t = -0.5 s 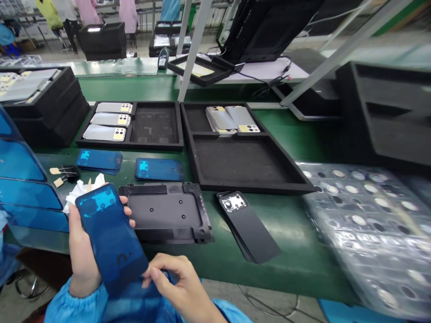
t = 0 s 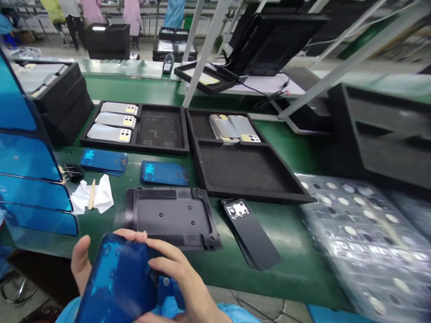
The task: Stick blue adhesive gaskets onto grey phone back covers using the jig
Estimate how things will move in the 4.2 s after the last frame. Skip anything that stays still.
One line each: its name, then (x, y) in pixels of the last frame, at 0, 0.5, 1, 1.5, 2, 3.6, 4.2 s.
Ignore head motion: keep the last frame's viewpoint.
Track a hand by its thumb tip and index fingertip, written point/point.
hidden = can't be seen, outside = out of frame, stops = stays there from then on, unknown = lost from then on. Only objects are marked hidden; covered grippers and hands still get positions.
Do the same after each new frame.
phone back cover with blue film: (121, 280) (162, 168) (162, 176) stops
clear sheet of blue gaskets: (27, 157) (27, 157) outside outside (0, 139) (50, 181) (50, 181)
blue adhesive gasket: (42, 220) (42, 220) (33, 239) (61, 254) (61, 271) (191, 215) (183, 213)
right hand: outside/(148, 264) (170, 178)/(170, 171) (167, 177)/(168, 173) (85, 310)/(61, 282) (99, 274)/(63, 287) (208, 222)/(238, 198) (262, 235)/(269, 226)

